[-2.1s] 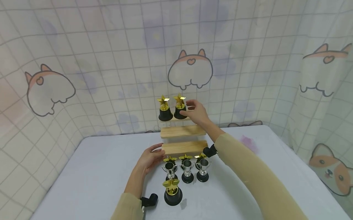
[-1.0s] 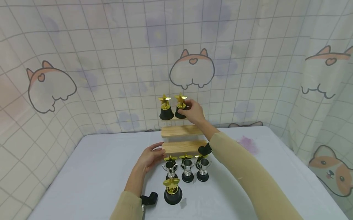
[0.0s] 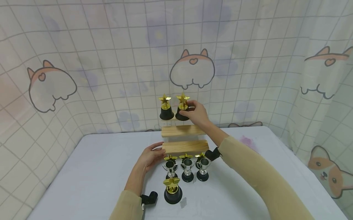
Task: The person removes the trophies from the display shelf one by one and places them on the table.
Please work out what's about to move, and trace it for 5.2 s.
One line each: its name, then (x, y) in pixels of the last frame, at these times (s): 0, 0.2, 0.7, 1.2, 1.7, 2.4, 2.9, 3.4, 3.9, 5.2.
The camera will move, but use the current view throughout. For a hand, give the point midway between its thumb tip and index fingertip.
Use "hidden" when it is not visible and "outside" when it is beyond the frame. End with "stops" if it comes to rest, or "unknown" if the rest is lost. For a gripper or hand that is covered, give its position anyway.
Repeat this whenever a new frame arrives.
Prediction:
gold star trophy with black base: (183, 109) (183, 110) (184, 116) (185, 128) (188, 139) (190, 158) (194, 169) (193, 180) (192, 188) (191, 188)
right hand: (182, 107) (182, 109) (183, 116) (185, 126) (188, 137) (189, 155) (192, 164) (191, 176) (190, 182) (192, 181)

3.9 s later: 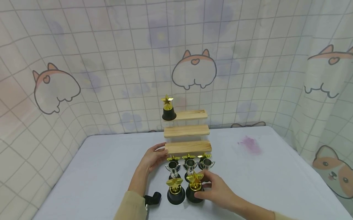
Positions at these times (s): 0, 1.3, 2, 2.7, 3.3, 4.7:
right hand: (193, 183) (195, 182) (204, 157) (197, 128) (184, 113) (167, 108)

